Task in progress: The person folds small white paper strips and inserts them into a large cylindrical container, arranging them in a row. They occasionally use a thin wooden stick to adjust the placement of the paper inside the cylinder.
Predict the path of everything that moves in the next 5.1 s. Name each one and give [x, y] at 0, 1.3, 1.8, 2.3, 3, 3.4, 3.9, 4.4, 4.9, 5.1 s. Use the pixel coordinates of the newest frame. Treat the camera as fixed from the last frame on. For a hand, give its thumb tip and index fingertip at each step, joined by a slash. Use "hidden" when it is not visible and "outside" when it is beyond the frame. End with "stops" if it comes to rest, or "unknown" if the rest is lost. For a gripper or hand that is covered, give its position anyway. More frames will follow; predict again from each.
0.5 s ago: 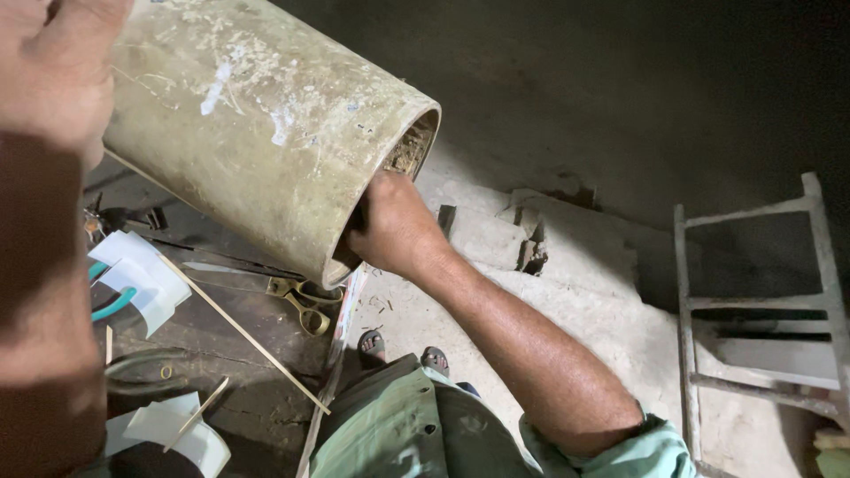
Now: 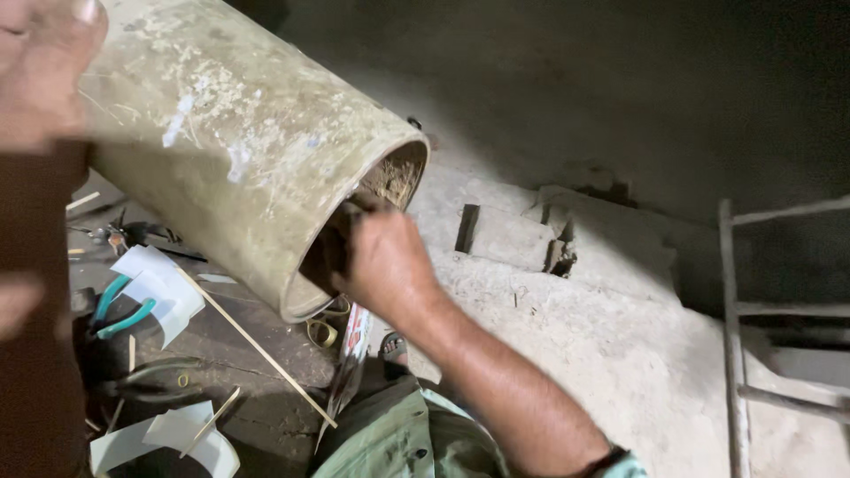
white paper strip: [179, 430] [179, 430] [179, 430] [179, 430] [179, 430] [167, 439] [337, 439] [395, 446] [397, 447] [399, 452]
left hand: [81, 22]/[118, 25] outside/[158, 13] [166, 2]/[173, 13] [137, 171]/[131, 175] [189, 415]/[138, 407] [119, 423]/[113, 422] [283, 389]/[272, 384] [346, 389]/[346, 380] [361, 388]/[354, 374] [353, 392]/[351, 384]
right hand: [353, 262]/[363, 237] [349, 244]/[356, 227] [332, 240]/[350, 222] [383, 232]/[381, 209] [386, 365]/[385, 354] [385, 363]/[383, 353] [308, 401]/[291, 363] [375, 375]/[363, 364] [377, 370]/[373, 364] [376, 369]/[375, 367]

